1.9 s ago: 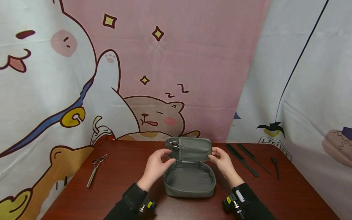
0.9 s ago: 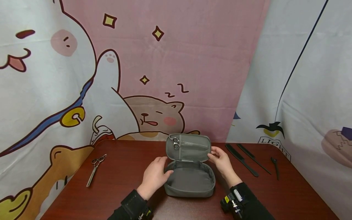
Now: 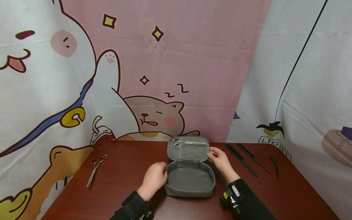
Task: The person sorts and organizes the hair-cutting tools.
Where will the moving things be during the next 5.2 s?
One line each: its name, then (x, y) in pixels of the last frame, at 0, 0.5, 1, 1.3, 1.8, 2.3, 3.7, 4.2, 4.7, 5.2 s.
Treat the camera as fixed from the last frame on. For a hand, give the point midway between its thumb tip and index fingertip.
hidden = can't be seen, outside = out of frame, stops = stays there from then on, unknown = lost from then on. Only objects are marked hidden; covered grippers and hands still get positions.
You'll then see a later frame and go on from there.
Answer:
left hand: (168, 171) (167, 172) (168, 172) (168, 172) (168, 172) (169, 172) (129, 161) (115, 162) (106, 165) (100, 169)
right hand: (210, 153) (209, 156) (209, 158) (210, 158) (210, 161) (211, 161) (204, 167) (198, 171) (191, 173) (181, 176)

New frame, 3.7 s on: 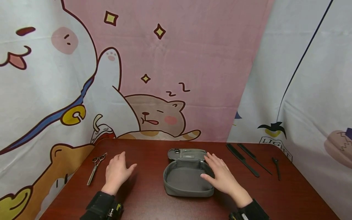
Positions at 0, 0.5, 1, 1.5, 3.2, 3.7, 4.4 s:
silver thinning scissors: (95, 167) (95, 167) (95, 167) (95, 167) hidden (101, 168) (105, 168)
left hand: (130, 160) (115, 160) (107, 164) (101, 167) unknown
right hand: (204, 166) (199, 170) (192, 173) (182, 175) (162, 173) (159, 169) (155, 163)

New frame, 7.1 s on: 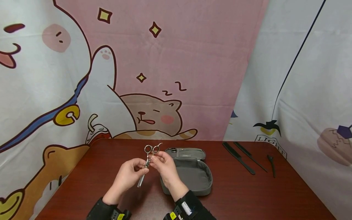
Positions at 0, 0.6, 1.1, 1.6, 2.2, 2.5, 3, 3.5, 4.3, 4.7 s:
silver thinning scissors: (147, 164) (149, 166) (152, 165) (162, 161) (162, 162) (162, 163) (161, 164) (160, 165) (162, 165) (165, 167)
left hand: (149, 169) (151, 171) (152, 169) (149, 162) (151, 157) (155, 159) (158, 163) (159, 167) (161, 165) (158, 163)
right hand: (153, 155) (154, 157) (156, 157) (161, 157) (161, 163) (161, 165) (162, 167) (161, 169) (163, 168) (172, 160)

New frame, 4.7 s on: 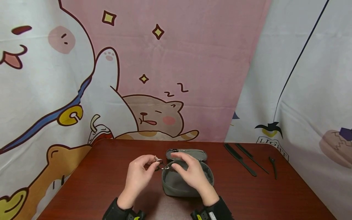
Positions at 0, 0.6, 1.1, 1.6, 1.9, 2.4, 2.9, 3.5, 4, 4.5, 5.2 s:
gray zippered tool case: (187, 174) (187, 174) (187, 174) (187, 174) (187, 174) (187, 174) (186, 172) (187, 171) (186, 170) (186, 167) (187, 164)
silver thinning scissors: (167, 167) (162, 161) (158, 159) (153, 155) stops
left hand: (160, 163) (149, 157) (144, 155) (139, 154) (138, 154) (138, 154) (139, 155) (139, 155) (141, 155) (142, 157) (143, 158)
right hand: (174, 160) (192, 154) (203, 152) (208, 151) (210, 150) (209, 150) (208, 154) (206, 157) (207, 153) (208, 150) (209, 148)

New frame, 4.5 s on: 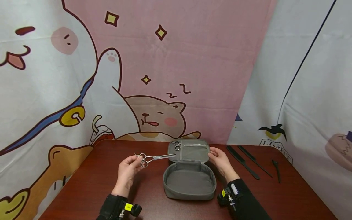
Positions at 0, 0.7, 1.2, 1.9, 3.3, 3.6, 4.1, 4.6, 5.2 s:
silver thinning scissors: (156, 158) (157, 158) (159, 159) (162, 157) (172, 157) (174, 156) (177, 157) (179, 157) (181, 157)
left hand: (143, 158) (144, 160) (147, 160) (150, 157) (159, 155) (162, 155) (166, 154) (168, 154) (172, 155)

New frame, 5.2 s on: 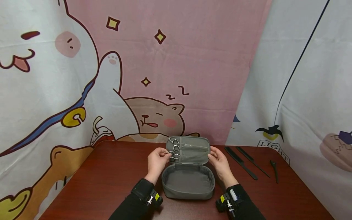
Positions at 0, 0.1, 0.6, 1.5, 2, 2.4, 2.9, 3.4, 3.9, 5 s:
left hand: (171, 155) (171, 155) (174, 155) (169, 164) (168, 171) (168, 175) stops
right hand: (210, 152) (210, 152) (211, 152) (210, 151) (210, 151) (210, 151) (209, 153) (209, 157) (208, 159) (215, 164)

